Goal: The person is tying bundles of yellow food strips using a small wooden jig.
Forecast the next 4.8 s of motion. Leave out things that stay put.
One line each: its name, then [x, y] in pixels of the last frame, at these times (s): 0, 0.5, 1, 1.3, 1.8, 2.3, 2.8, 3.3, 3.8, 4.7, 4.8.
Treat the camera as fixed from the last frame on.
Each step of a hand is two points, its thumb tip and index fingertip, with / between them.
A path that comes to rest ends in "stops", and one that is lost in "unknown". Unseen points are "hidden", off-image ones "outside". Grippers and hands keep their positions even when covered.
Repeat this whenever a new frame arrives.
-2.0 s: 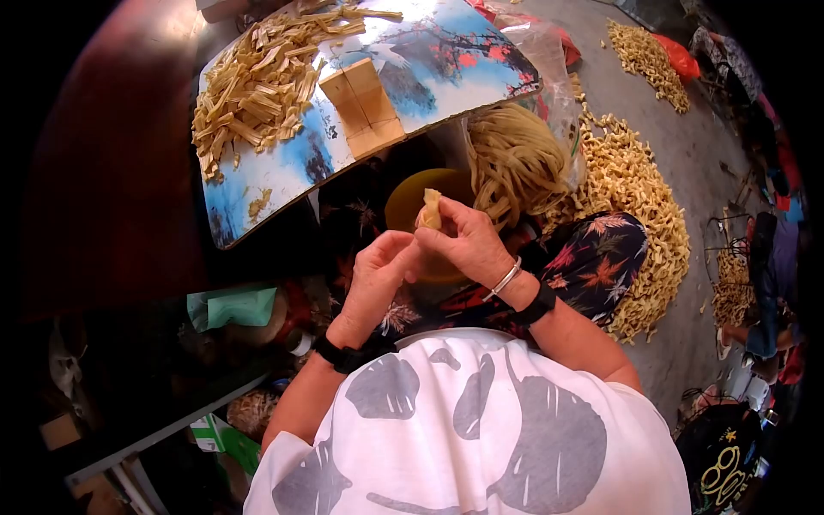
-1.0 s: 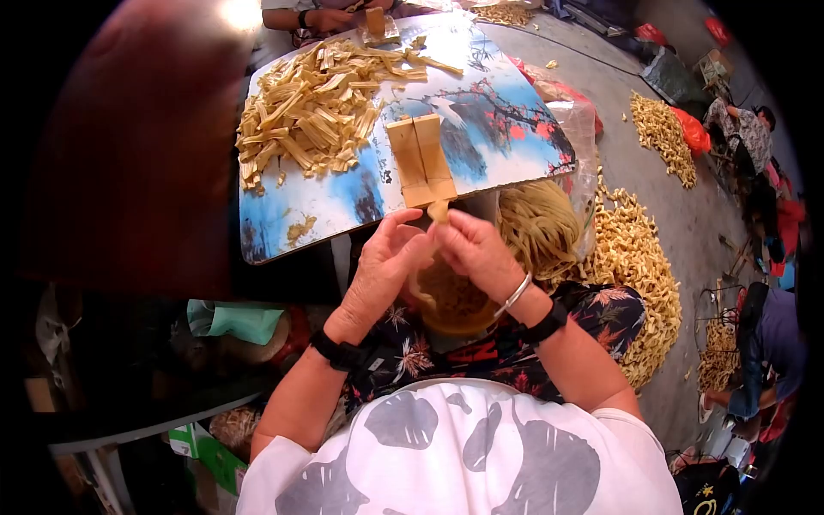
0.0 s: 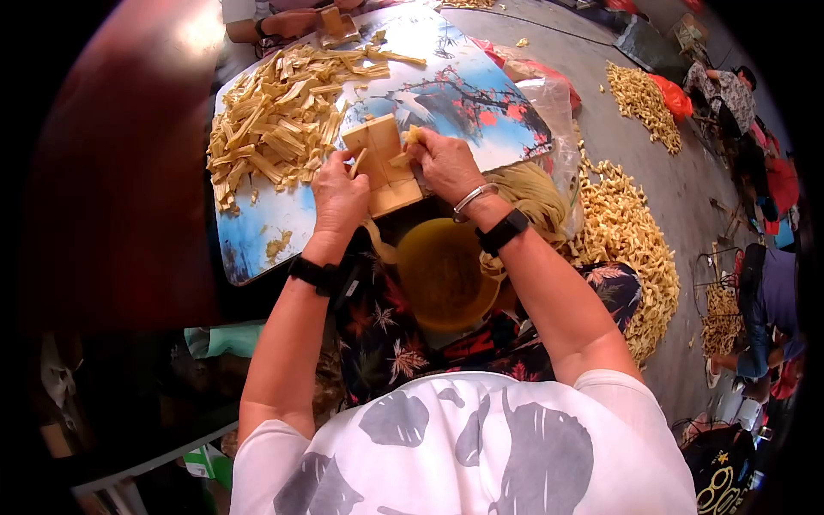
long yellow food strip: [359, 164] [330, 238] [344, 270] [335, 281] [319, 289] [378, 293] [355, 325] [356, 313] [375, 312] [402, 290] [409, 292]
knotted yellow food piece: [409, 142] [452, 273] hidden hidden hidden hidden hidden hidden hidden hidden hidden
left hand: [358, 173]/[350, 153] [341, 238]/[344, 230] [352, 271]/[356, 267] [344, 282]/[348, 278] [322, 289]/[337, 287] [380, 298]/[387, 294] [351, 300]/[368, 305] [342, 313]/[343, 303] [365, 309]/[367, 298] [391, 294]/[395, 291] [393, 293]/[397, 284]
right hand: [411, 145]/[415, 146] [462, 261]/[475, 253] [447, 296]/[447, 285] [444, 280]/[437, 271] [464, 274]/[450, 270] [404, 295]/[397, 278] [344, 316]/[349, 312] [352, 282]/[364, 290] [373, 276]/[383, 278] [404, 265]/[415, 264] [404, 269]/[414, 266]

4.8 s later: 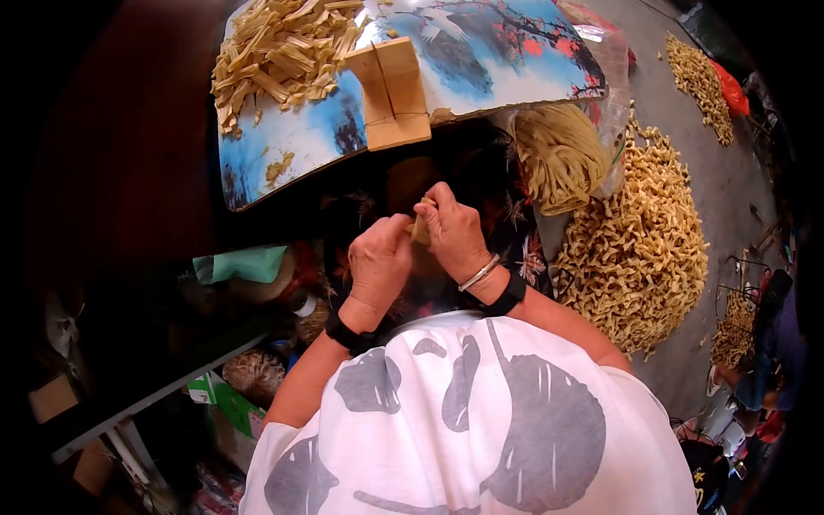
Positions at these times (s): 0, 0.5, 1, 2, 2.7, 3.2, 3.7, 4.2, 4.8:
long yellow food strip: [420, 228] [415, 206] [393, 230] [359, 205] [408, 213] [391, 174] [377, 69] [351, 110] [368, 208]
knotted yellow food piece: hidden hidden hidden hidden hidden hidden [402, 59] [377, 153] hidden
left hand: [402, 228]/[407, 218] [403, 209]/[407, 199] [382, 223]/[381, 218] [366, 221]/[378, 207] [391, 233]/[397, 234] [375, 182]/[373, 187] [365, 72]/[361, 76] [350, 120]/[359, 114] [378, 217]/[398, 216]
right hand: [416, 202]/[429, 199] [420, 207]/[422, 202] [404, 225]/[391, 229] [389, 241]/[390, 232] [385, 234]/[392, 228] [396, 162]/[406, 161] [407, 62]/[417, 60] [398, 157]/[396, 145] [391, 262]/[388, 250]

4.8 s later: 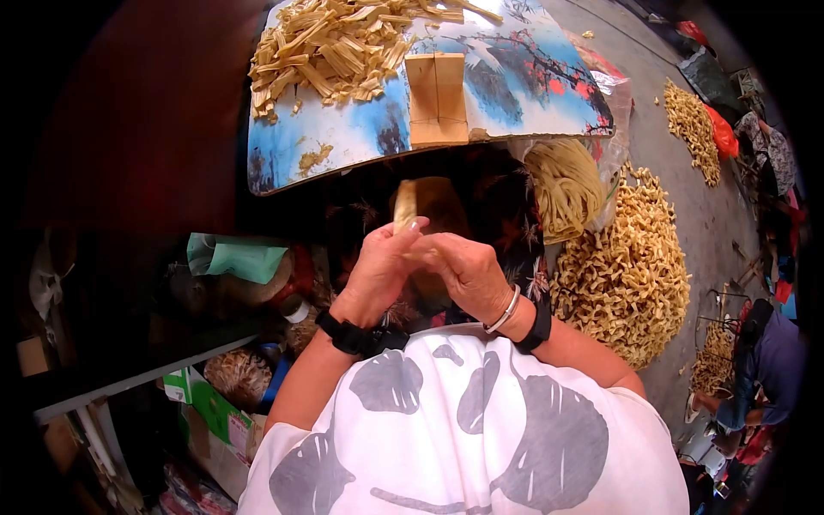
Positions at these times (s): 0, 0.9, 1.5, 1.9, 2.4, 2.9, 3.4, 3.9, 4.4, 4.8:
long yellow food strip: [406, 206] [429, 235] [431, 224] [426, 230] [429, 236] [440, 230] [435, 231] [423, 240] [444, 84] [435, 83]
left hand: [412, 217]/[428, 220] [426, 237]/[424, 232] [423, 232]/[426, 228] [407, 225]/[410, 230] [419, 218]/[423, 217] [431, 242]/[427, 242] [421, 244]/[420, 245] [428, 192]/[430, 190] [428, 87]/[424, 86] [423, 84]/[420, 86]
right hand: [425, 258]/[425, 246] [438, 235]/[439, 227] [431, 232]/[429, 228] [455, 236]/[455, 232] [424, 241]/[429, 230] [440, 209]/[440, 221] [441, 222]/[442, 226] [436, 206]/[438, 211] [458, 81]/[459, 85] [446, 84]/[459, 85]

